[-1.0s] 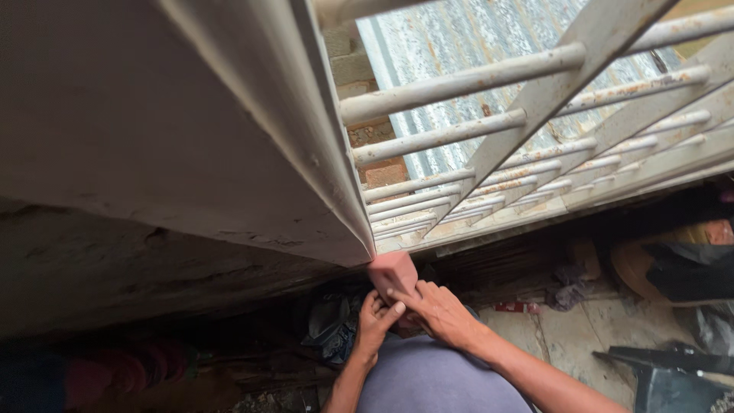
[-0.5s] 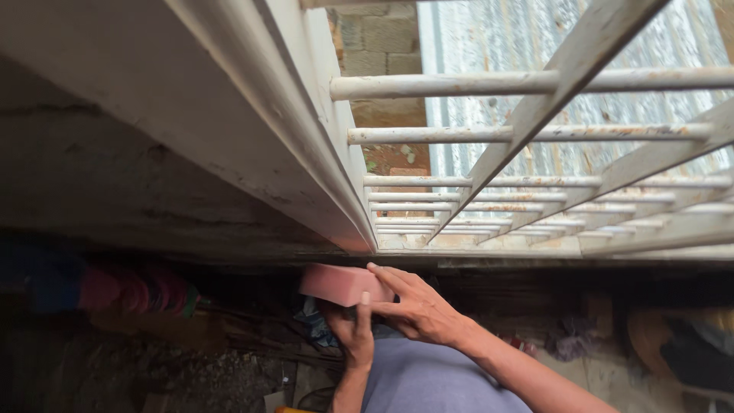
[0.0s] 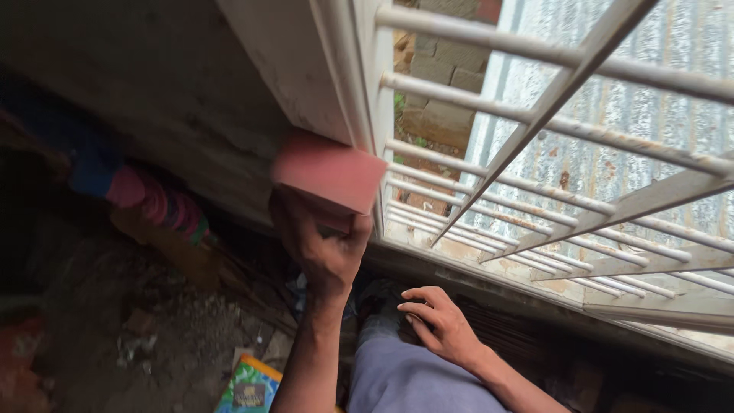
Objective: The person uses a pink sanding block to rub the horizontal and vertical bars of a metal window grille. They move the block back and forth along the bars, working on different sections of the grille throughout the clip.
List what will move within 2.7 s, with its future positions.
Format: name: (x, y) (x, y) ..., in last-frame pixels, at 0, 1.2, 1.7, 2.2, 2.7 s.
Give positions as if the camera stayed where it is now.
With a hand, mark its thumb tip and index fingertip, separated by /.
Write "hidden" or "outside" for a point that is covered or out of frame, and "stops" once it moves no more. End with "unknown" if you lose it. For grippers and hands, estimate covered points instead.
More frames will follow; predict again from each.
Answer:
pink sanding block: (329, 180) (346, 184) (326, 139) (305, 130) (259, 56)
left hand: (367, 206)/(286, 178) (369, 198)/(314, 174) (357, 161)/(291, 131) (341, 148)/(244, 107) (298, 49)/outside
right hand: (410, 317)/(401, 306) (360, 221)/(350, 216) (357, 201)/(345, 194) (339, 198)/(331, 191) (319, 160)/(295, 146)

